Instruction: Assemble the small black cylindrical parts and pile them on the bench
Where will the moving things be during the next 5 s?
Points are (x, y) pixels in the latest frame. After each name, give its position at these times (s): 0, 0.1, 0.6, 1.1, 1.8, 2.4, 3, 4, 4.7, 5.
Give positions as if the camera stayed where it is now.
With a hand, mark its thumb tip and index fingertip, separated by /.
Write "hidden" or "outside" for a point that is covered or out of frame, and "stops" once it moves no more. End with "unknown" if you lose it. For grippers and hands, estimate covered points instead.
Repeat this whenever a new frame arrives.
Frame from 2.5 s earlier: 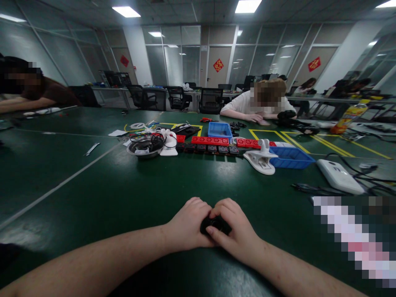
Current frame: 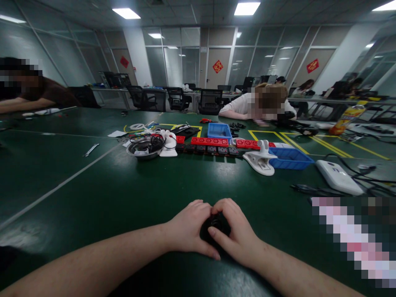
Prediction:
black round cap: (217, 224) (217, 225) (217, 229) (216, 229) (217, 225) (210, 227) (216, 226) (218, 229) (217, 230) (212, 232)
left hand: (222, 260)/(218, 221) (220, 257)/(215, 222) (211, 242)/(208, 228) (215, 249)/(217, 224) (217, 243)/(212, 224) (212, 245)/(206, 232) (217, 244)/(211, 224) (218, 250)/(216, 224) (210, 242)/(214, 229) (209, 241)/(213, 233)
right hand: (212, 227)/(214, 219) (209, 229)/(214, 220) (216, 230)/(209, 228) (216, 233)/(205, 223) (209, 226)/(213, 222) (221, 238)/(210, 247) (207, 228)/(212, 223) (215, 234)/(209, 222) (214, 231)/(208, 228) (222, 235)/(206, 241)

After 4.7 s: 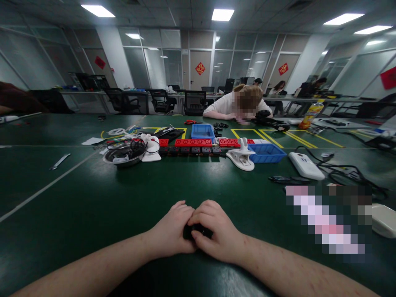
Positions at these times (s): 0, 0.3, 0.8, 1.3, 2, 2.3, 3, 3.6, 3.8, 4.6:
left hand: (195, 243)/(198, 229) (194, 242)/(197, 233) (202, 252)/(202, 222) (196, 242)/(197, 228) (204, 252)/(202, 223) (204, 245)/(199, 224) (194, 244)/(190, 232) (202, 251)/(202, 221) (200, 243)/(196, 227) (197, 248)/(196, 232)
right hand: (195, 231)/(190, 230) (203, 234)/(187, 243) (189, 237)/(192, 221) (193, 235)/(193, 226) (197, 231)/(187, 225) (193, 231)/(195, 220) (202, 235)/(191, 242) (192, 233)/(190, 220) (192, 230)/(192, 225) (201, 234)/(186, 237)

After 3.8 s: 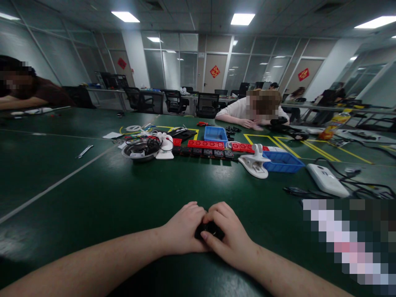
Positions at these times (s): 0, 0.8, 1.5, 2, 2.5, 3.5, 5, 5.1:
black round cap: (212, 229) (209, 234) (210, 232) (206, 233) (211, 227) (207, 235) (206, 236) (210, 234)
left hand: (210, 246)/(206, 229) (207, 250)/(207, 234) (207, 246)/(209, 230) (206, 246)/(206, 234) (213, 251)/(211, 225) (203, 246)/(207, 234) (206, 250)/(208, 234) (211, 255)/(213, 226)
right hand: (205, 232)/(204, 226) (215, 237)/(200, 237) (209, 231)/(198, 227) (215, 238)/(199, 241) (203, 233)/(206, 221) (216, 241)/(203, 245) (216, 246)/(200, 250) (212, 239)/(199, 230)

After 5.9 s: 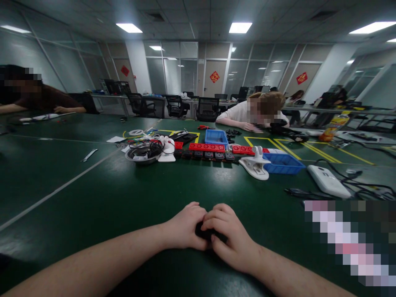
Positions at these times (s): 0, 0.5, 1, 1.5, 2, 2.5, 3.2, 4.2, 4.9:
left hand: (209, 246)/(206, 234) (212, 252)/(215, 228) (211, 244)/(209, 229) (207, 248)/(209, 235) (214, 250)/(216, 225) (212, 249)/(207, 229) (212, 252)/(213, 230) (208, 246)/(203, 234) (212, 250)/(217, 225)
right hand: (216, 238)/(204, 236) (216, 242)/(207, 236) (208, 233)/(206, 226) (218, 244)/(211, 255) (212, 232)/(204, 222) (206, 230)/(207, 227) (215, 236)/(200, 233) (216, 240)/(203, 243) (214, 236)/(202, 224)

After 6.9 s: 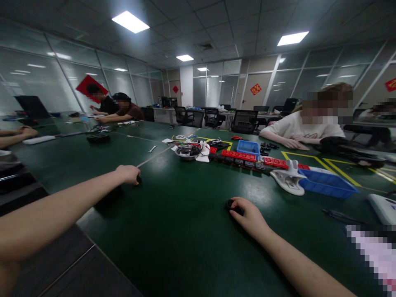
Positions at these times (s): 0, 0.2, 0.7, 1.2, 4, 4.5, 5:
black cylindrical part: (142, 184) (127, 180) (120, 183) stops
right hand: (233, 211)/(232, 210) (232, 211)/(232, 211) (233, 212)/(229, 201) (233, 214)/(230, 193) (231, 212)/(227, 206) stops

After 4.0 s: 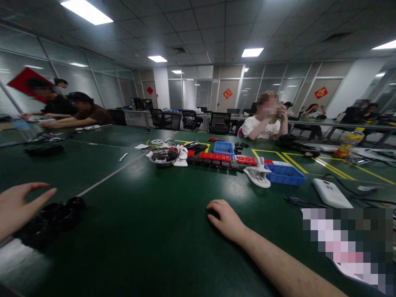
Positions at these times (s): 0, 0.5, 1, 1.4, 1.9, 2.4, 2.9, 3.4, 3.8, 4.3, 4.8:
black round cap: (213, 214) (212, 214) (212, 213) (223, 206) (220, 200) (219, 202) (212, 219) (207, 225) (215, 229) (211, 228) (207, 231)
black cylindrical part: hidden hidden (113, 245) (205, 207) (214, 201) (213, 203) (206, 219) (202, 224) (210, 232) (205, 227) (201, 230)
right hand: (210, 216)/(206, 211) (209, 216)/(205, 212) (209, 216)/(205, 210) (222, 197)/(217, 192) (216, 201)/(215, 196) (218, 199)/(215, 195) (211, 221)/(202, 212) (206, 239)/(199, 238) (208, 234)/(209, 215) (211, 232)/(202, 219) (203, 243)/(200, 236)

